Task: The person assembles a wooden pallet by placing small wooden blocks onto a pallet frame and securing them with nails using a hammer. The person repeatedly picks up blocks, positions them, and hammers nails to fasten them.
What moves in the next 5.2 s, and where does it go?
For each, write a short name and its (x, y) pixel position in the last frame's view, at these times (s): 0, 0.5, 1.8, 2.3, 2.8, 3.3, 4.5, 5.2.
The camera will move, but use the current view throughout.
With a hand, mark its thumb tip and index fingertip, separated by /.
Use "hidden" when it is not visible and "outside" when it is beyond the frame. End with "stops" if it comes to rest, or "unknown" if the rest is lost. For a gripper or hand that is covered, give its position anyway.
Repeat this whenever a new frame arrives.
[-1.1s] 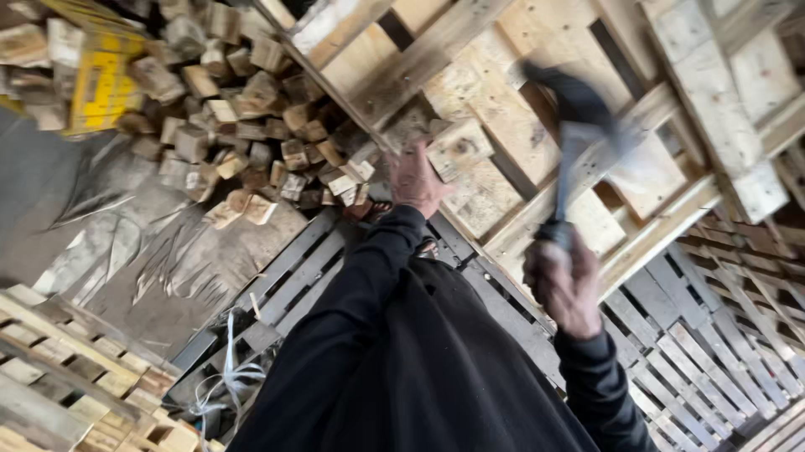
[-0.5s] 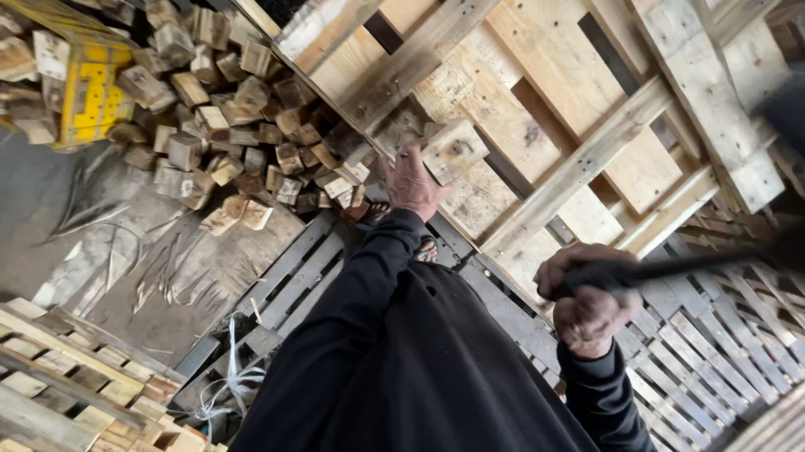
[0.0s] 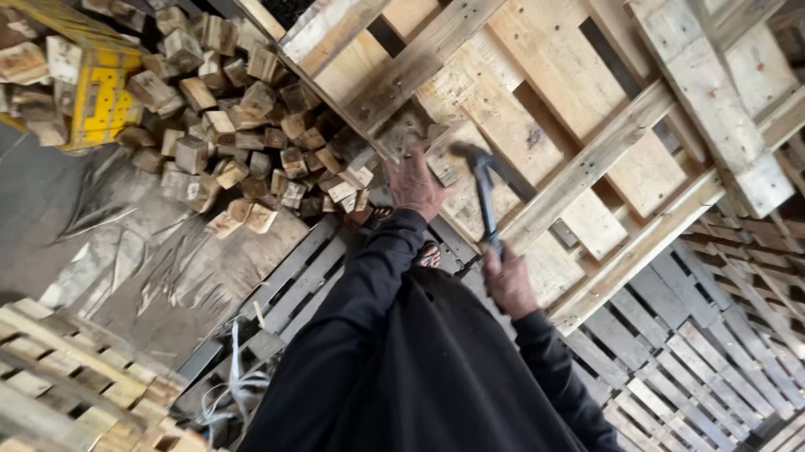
black claw hammer: (484, 198) (503, 196) (702, 347) (710, 318) (717, 342) (699, 289) (495, 280) (480, 282)
small wooden block: (453, 152) (453, 150) (464, 155) (469, 150) (467, 148) (467, 145) (512, 150) (516, 171)
left hand: (459, 187)/(418, 139) (457, 189)/(418, 142) (459, 191)/(435, 139) (466, 185)/(436, 134) (466, 182)/(435, 131) (465, 180)/(431, 133) (517, 175)/(491, 136) (429, 169)/(387, 156)
right hand: (488, 250)/(488, 255) (518, 241)/(511, 234) (566, 311)/(545, 278) (567, 294)/(553, 272) (567, 295)/(557, 265) (560, 292)/(544, 264) (480, 308)/(474, 319) (461, 305)/(452, 317)

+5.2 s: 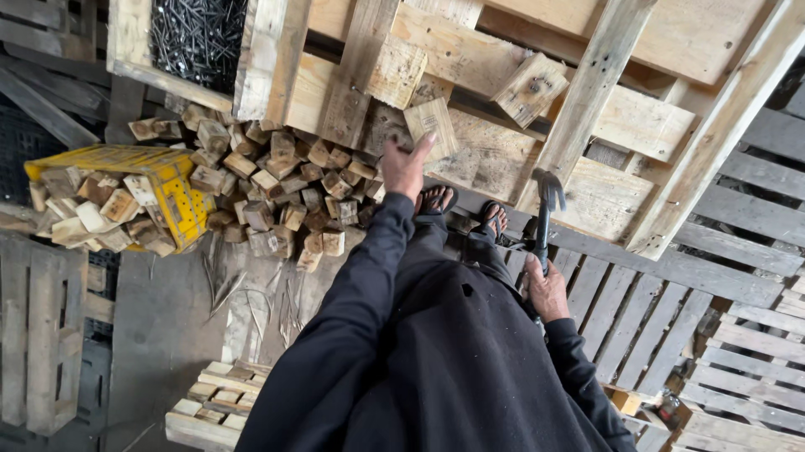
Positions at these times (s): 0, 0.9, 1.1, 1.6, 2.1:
black claw hammer: (543, 223) (570, 134) (525, 162) (546, 177) outside
small wooden block: (530, 89) (531, 97) (479, 129) hidden hidden
small wooden block: (430, 129) (486, 103) (437, 139) (424, 132) (434, 124)
left hand: (430, 135)/(389, 140) (480, 119)/(479, 103) (444, 157)/(434, 137) (442, 163)/(394, 116) (453, 156)/(396, 117)
right hand: (529, 257)/(527, 270) (564, 173)/(569, 182) (528, 206)/(531, 211) (534, 227)/(535, 229) (714, 346)/(658, 275)

